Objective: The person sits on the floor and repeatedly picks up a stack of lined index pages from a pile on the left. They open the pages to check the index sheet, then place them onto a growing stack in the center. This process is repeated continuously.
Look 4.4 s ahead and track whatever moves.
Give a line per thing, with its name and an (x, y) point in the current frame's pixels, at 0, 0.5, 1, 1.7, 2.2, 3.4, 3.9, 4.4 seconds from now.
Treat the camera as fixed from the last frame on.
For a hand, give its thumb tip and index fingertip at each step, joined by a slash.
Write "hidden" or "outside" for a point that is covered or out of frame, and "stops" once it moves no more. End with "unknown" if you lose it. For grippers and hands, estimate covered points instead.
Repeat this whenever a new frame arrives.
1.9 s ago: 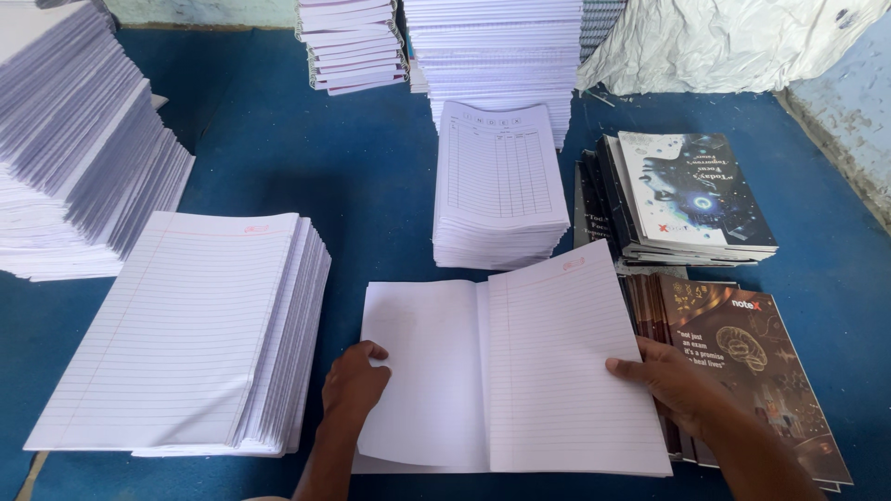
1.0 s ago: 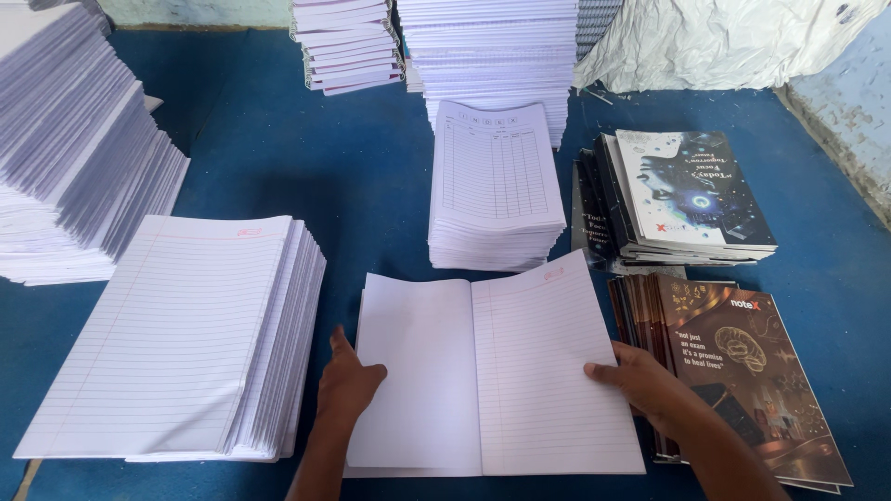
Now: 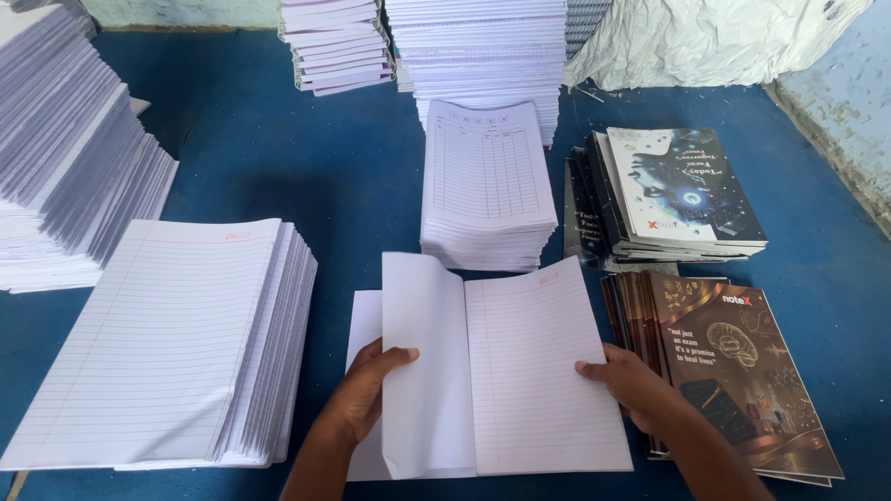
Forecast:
folded index sheet: (425, 365) (466, 366) (533, 369) (534, 379) (519, 360) (525, 331) (527, 330) (532, 336)
left hand: (416, 348)/(408, 342) (404, 335)/(461, 347) (532, 422)/(521, 410) (444, 364)/(439, 351) (449, 337)/(462, 335) (457, 347)/(465, 340) (458, 350)/(468, 346) (472, 360)/(477, 349)
right hand: (578, 363)/(581, 366) (576, 368)/(577, 364) (589, 338)/(579, 364) (571, 373)/(567, 364) (561, 365)/(552, 352) (551, 359)/(548, 343) stops

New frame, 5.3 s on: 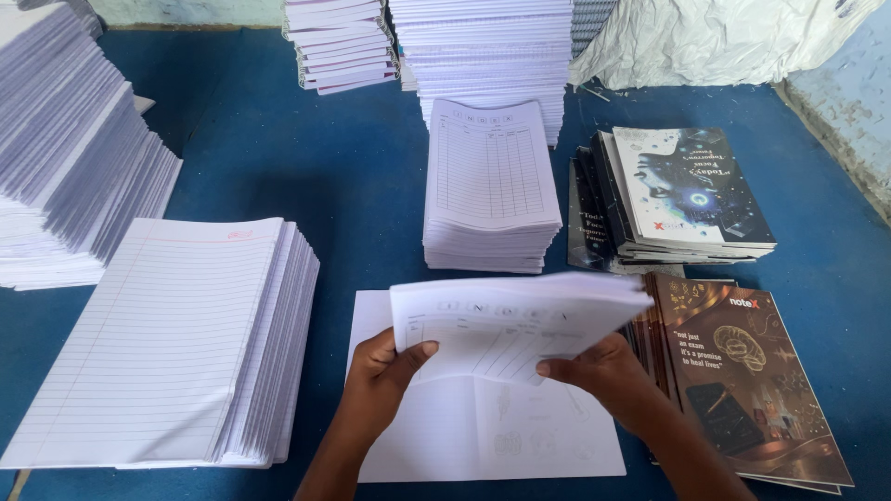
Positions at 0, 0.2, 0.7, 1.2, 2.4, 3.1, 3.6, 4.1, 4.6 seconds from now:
folded index sheet: (508, 328) (497, 329) (452, 304) (452, 313) (505, 142) (495, 160) stops
left hand: (433, 344)/(445, 333) (429, 343)/(440, 333) (401, 324)/(413, 313) (401, 318)/(407, 310) (446, 199)/(439, 190) (442, 198)/(433, 194) (433, 196)/(433, 199) (436, 205)/(430, 189) (439, 203)/(427, 187)
right hand: (539, 370)/(539, 353) (540, 360)/(533, 351) (520, 373)/(512, 362) (527, 371)/(517, 365) (552, 188)/(550, 185) (533, 191)/(543, 193) (531, 203)/(561, 196) (533, 204)/(568, 183) (541, 273)/(570, 246)

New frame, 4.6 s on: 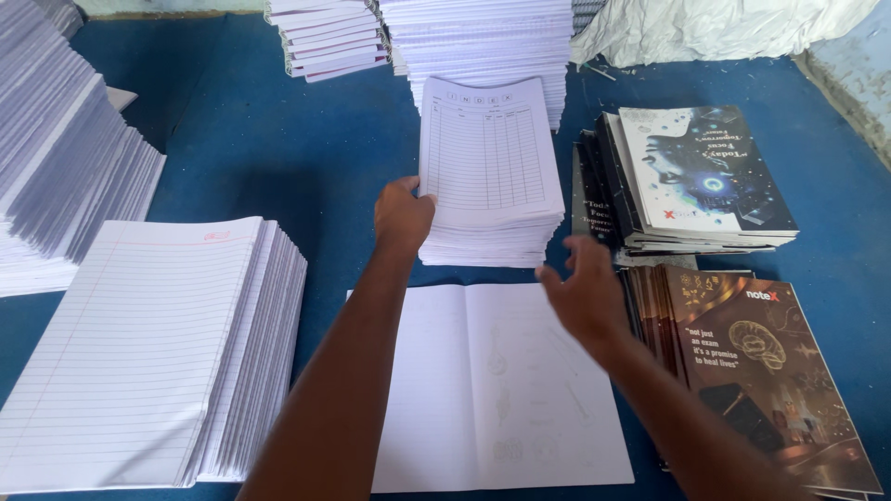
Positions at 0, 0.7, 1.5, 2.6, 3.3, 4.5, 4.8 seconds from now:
left hand: (430, 197)/(418, 180) (429, 196)/(417, 180) (409, 332)/(408, 318) (366, 336)/(362, 298) (361, 346)/(362, 325) (366, 393)/(367, 380) (364, 392)/(366, 378)
right hand: (540, 271)/(572, 242) (498, 416)/(509, 355) (497, 417)/(510, 356) (494, 417)/(507, 357) (495, 415)/(509, 357) (501, 409)/(514, 353) (500, 407)/(512, 351)

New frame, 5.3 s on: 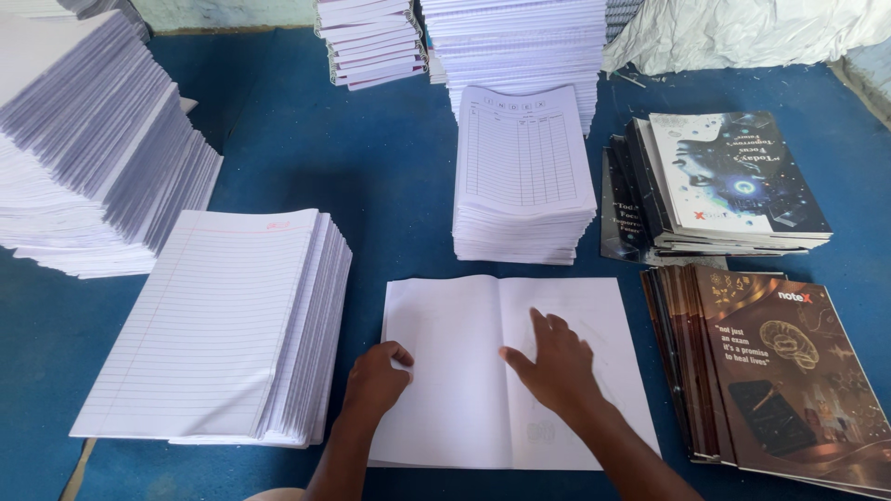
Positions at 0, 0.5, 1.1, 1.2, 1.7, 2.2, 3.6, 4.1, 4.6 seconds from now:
folded index sheet: (504, 370) (505, 365) (506, 371) (504, 371) (503, 369) (504, 370) (516, 346) (508, 380) (479, 420)
bundle of lined pages: (210, 320) (210, 320) (210, 320) (210, 320) (203, 319) (216, 316) (297, 282) (401, 213) (514, 273)
left hand: (408, 377)/(408, 363) (411, 377)/(408, 361) (408, 360)/(394, 338) (406, 362)/(395, 343) (398, 374)/(403, 366) (418, 361)/(412, 357) (408, 338)/(399, 314) (408, 368)/(411, 359) (404, 372)/(410, 357)
right hand: (502, 354)/(537, 313) (372, 292)/(422, 250) (265, 329)/(323, 280) (264, 331)/(313, 287) (259, 340)/(290, 314) (280, 313)/(299, 319) (339, 283)/(347, 262) (445, 218)/(447, 199) (567, 281)/(564, 259)

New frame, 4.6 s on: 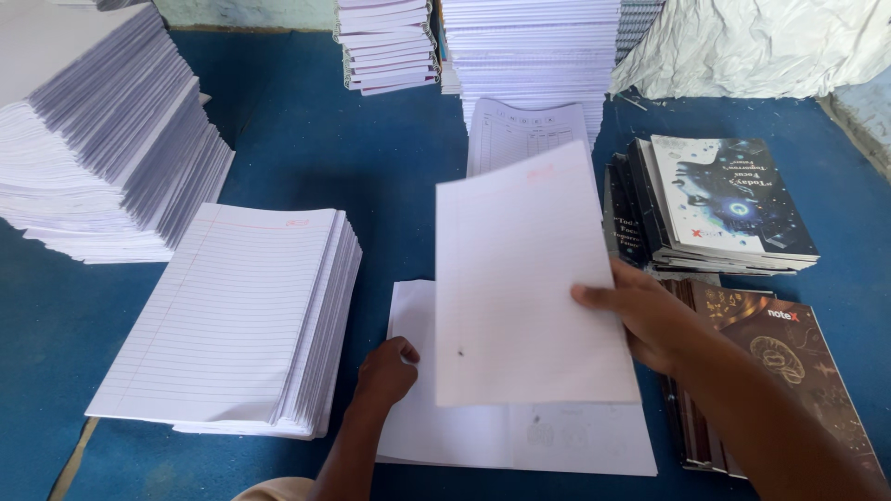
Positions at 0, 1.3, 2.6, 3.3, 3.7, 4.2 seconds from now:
folded index sheet: (480, 424) (451, 375) (452, 372) (489, 366) (519, 375) (563, 379)
bundle of lined pages: (526, 281) (584, 366) (578, 378) (585, 378) (595, 379) (637, 427)
left hand: (409, 375)/(414, 360) (408, 377)/(413, 362) (430, 363)/(419, 349) (451, 315)/(479, 332) (477, 336)/(502, 346) (532, 367)/(542, 373)
right hand: (576, 291)/(571, 271) (618, 372)/(621, 352) (613, 382)/(618, 376) (610, 383)/(617, 379) (609, 384)/(616, 377) (615, 377)/(614, 377)

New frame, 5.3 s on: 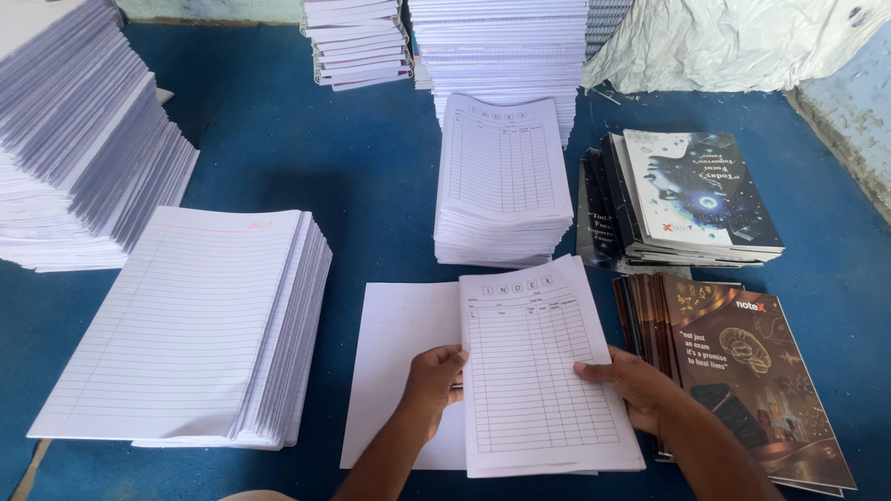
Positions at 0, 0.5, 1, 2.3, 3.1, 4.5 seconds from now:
folded index sheet: (543, 370) (522, 341) (536, 313) (546, 336) (545, 330) (466, 294)
left hand: (465, 353)/(477, 356) (471, 334)/(480, 331) (473, 336)/(482, 321) (487, 353)/(493, 346) (486, 343)/(489, 339) (426, 300)/(429, 289)
right hand: (576, 367)/(572, 357) (566, 358)/(558, 346) (571, 346)/(564, 339) (565, 352)/(610, 277) (583, 340)/(600, 334) (544, 358)/(534, 357)

